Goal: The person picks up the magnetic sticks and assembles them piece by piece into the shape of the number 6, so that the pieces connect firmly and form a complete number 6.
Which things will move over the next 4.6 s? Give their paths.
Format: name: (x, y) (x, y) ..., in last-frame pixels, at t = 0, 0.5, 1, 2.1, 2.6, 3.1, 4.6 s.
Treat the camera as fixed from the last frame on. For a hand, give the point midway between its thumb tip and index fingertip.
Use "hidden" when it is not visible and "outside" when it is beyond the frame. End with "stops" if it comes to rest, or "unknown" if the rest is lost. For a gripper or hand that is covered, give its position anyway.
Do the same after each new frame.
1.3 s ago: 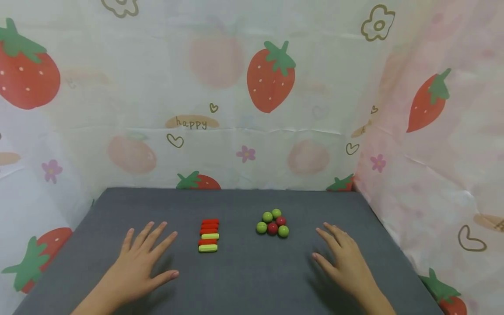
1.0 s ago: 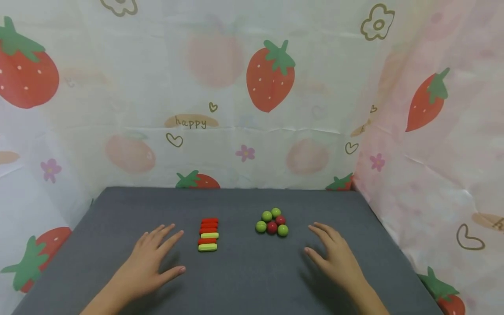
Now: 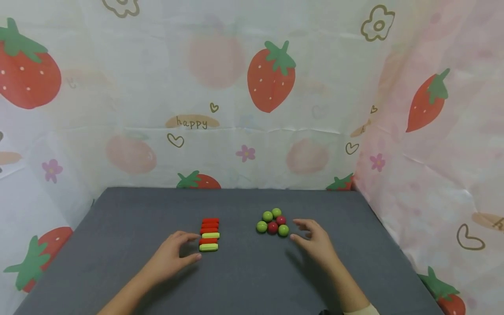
yellow-green magnetic stick: (209, 248) (209, 248) (209, 248) (214, 250) (223, 248) (231, 248) (252, 251)
green magnetic ball: (283, 230) (283, 230) (283, 230) (285, 231) (283, 232) (274, 239) (266, 249)
left hand: (202, 241) (206, 241) (206, 242) (211, 244) (219, 241) (227, 241) (246, 245)
right hand: (286, 224) (283, 224) (280, 225) (279, 225) (278, 226) (270, 232) (261, 242)

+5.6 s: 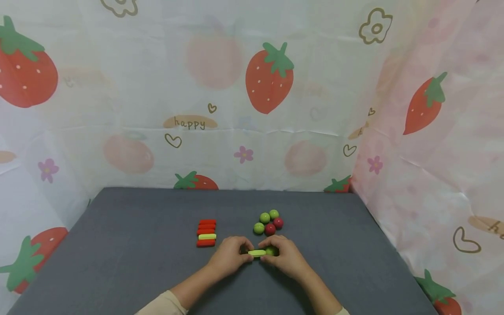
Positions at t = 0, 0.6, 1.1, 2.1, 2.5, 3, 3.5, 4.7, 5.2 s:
green magnetic ball: (258, 228) (258, 228) (258, 228) (257, 229) (246, 228) (235, 241) (234, 252) (241, 255) (240, 255)
left hand: (251, 248) (250, 238) (250, 222) (255, 222) (246, 223) (236, 236) (235, 246) (240, 249) (233, 243)

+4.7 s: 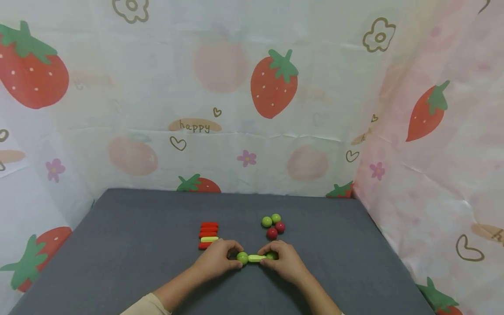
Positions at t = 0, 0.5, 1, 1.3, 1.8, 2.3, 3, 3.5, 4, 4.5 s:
red magnetic stick: (205, 246) (205, 246) (205, 246) (205, 246) (205, 246) (210, 247) (210, 248) (210, 250) (213, 254) (213, 258)
left hand: (241, 252) (235, 246) (219, 241) (210, 241) (206, 242) (207, 243) (208, 243) (208, 245) (209, 249) (210, 253)

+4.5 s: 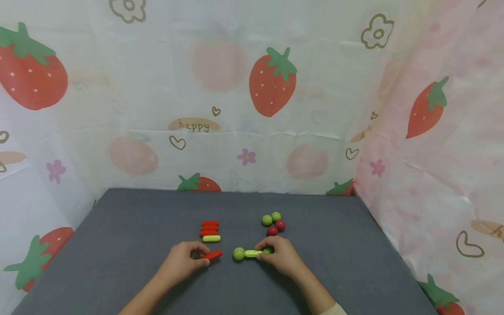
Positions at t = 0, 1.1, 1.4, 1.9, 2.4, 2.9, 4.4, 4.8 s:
red magnetic stick: (213, 255) (220, 259) (222, 260) (227, 263) stops
left hand: (211, 251) (217, 255) (219, 258) (226, 260) stops
right hand: (253, 247) (246, 245) (246, 245) (246, 246) (245, 246) (245, 245) (269, 225) (267, 228)

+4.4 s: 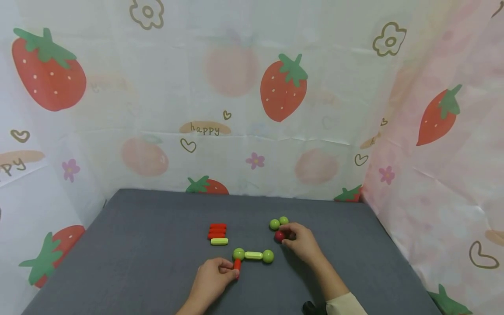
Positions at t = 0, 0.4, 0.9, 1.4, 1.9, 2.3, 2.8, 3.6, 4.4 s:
yellow-green magnetic stick: (254, 255) (254, 255) (254, 255) (254, 255) (252, 253) (258, 250) (259, 248) stops
green magnetic ball: (268, 256) (268, 256) (268, 256) (268, 256) (270, 252) (272, 249) (273, 249) stops
green magnetic ball: (239, 254) (239, 254) (239, 254) (239, 254) (240, 252) (243, 249) (245, 247) stops
red magnetic stick: (237, 266) (237, 266) (238, 266) (237, 266) (238, 264) (242, 261) (244, 260) stops
red magnetic ball: (280, 236) (278, 238) (276, 240) (275, 239) (264, 252) (256, 268) (250, 278) (247, 276) (247, 275)
left hand: (236, 263) (236, 263) (235, 263) (235, 263) (237, 262) (240, 260) (241, 257) (245, 255) (242, 261)
right hand: (276, 230) (274, 232) (272, 234) (270, 233) (260, 246) (254, 260) (248, 268) stops

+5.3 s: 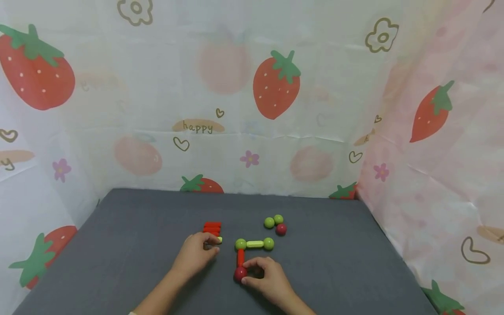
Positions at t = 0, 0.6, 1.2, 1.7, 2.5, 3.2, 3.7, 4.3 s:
red magnetic ball: (240, 274) (240, 274) (240, 274) (239, 273) (238, 270) (238, 269) (238, 268) (233, 264)
yellow-green magnetic stick: (217, 240) (214, 240) (214, 242) (215, 248) (218, 269) (224, 278) (227, 279) (230, 278)
left hand: (219, 240) (212, 234) (212, 238) (213, 243) (214, 264) (220, 272) (223, 274) (228, 276)

